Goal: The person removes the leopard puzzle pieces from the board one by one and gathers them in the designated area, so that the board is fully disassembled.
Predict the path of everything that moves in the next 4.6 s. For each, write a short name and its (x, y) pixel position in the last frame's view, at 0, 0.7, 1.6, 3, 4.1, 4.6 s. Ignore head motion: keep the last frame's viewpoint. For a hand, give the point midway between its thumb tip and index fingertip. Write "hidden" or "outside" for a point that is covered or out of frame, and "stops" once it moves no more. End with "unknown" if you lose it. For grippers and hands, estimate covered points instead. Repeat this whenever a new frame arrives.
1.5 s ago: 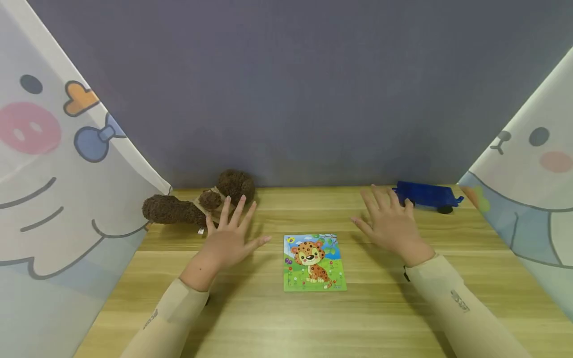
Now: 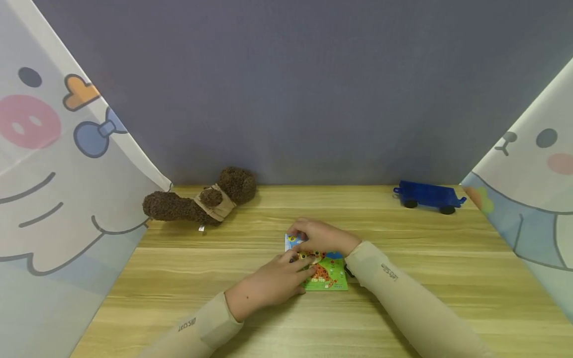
puzzle corner piece with sky and yellow butterfly: (294, 241) (293, 240) (294, 241) (340, 221) (356, 237) (355, 239)
right hand: (289, 247) (288, 249) (290, 243) (339, 215) (356, 232) (356, 233)

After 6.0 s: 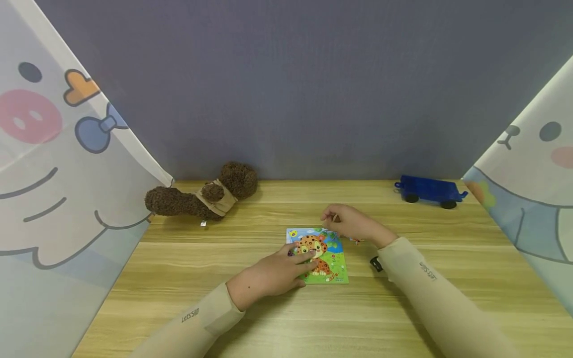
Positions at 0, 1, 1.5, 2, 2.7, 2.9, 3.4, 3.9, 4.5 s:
puzzle piece with spotted leopard forehead: (312, 237) (311, 237) (311, 238) (312, 237) (311, 237) (311, 237) (311, 235) (312, 230) (352, 217)
right hand: (323, 226) (305, 243) (304, 245) (305, 245) (305, 241) (306, 236) (309, 233) (312, 224) (353, 211)

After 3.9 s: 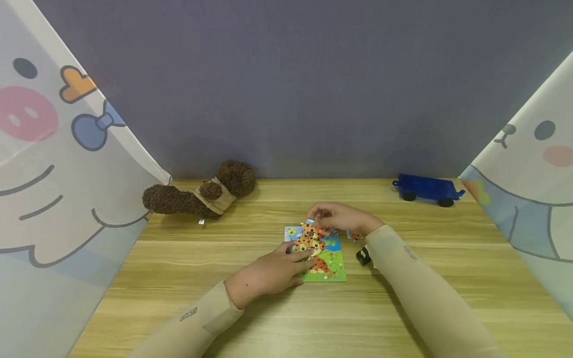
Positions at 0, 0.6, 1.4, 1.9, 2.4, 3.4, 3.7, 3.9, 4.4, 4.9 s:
puzzle piece with spotted leopard forehead: (311, 229) (350, 215) (376, 233) (373, 232) (373, 233) hidden hidden hidden hidden hidden
right hand: (310, 223) (351, 209) (377, 228) (374, 227) (372, 224) (329, 232) (324, 237) stops

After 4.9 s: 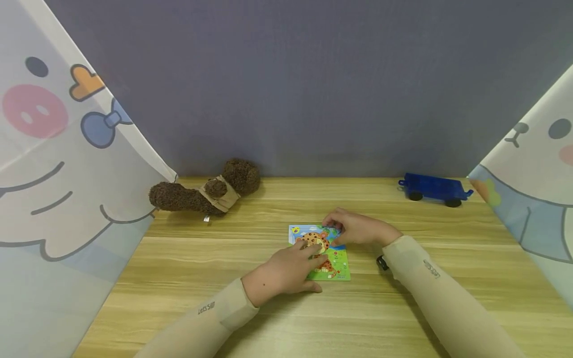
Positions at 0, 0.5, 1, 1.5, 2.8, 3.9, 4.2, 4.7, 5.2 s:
puzzle corner piece with blue-green foliage: (332, 234) (333, 234) (333, 234) (332, 234) (336, 227) (405, 234) (403, 235) stops
right hand: (327, 240) (328, 239) (327, 238) (328, 239) (333, 224) (404, 232) stops

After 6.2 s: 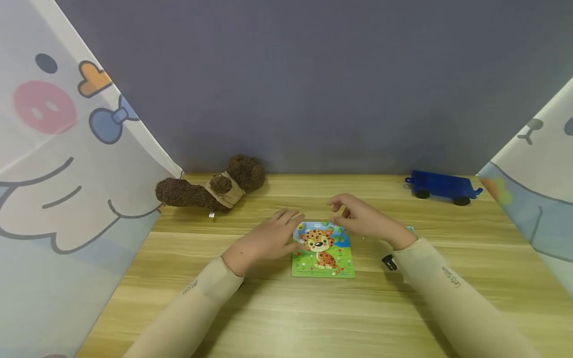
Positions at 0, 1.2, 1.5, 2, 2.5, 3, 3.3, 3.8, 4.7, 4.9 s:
puzzle piece with purple flower and leopard cheek: (303, 248) (301, 247) (302, 247) (302, 246) (301, 246) (301, 246) (302, 245) (304, 240) (344, 223) (356, 227)
right hand: (330, 215) (302, 249) (301, 250) (302, 250) (302, 249) (300, 248) (300, 247) (302, 244) (343, 220) (354, 223)

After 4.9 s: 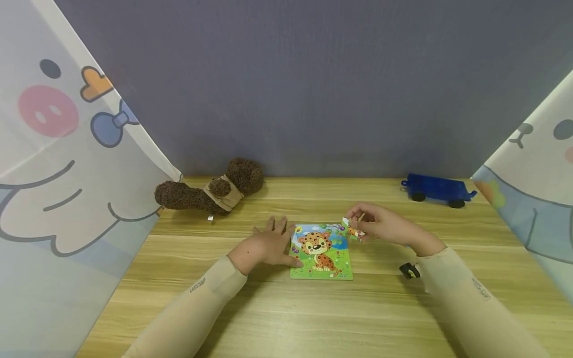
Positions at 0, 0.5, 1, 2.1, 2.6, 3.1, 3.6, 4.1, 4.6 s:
puzzle piece with purple flower and leopard cheek: (353, 229) (369, 248) (365, 250) (364, 255) stops
right hand: (351, 225) (369, 245) (368, 250) (355, 238) (335, 236) (320, 244) (318, 249) stops

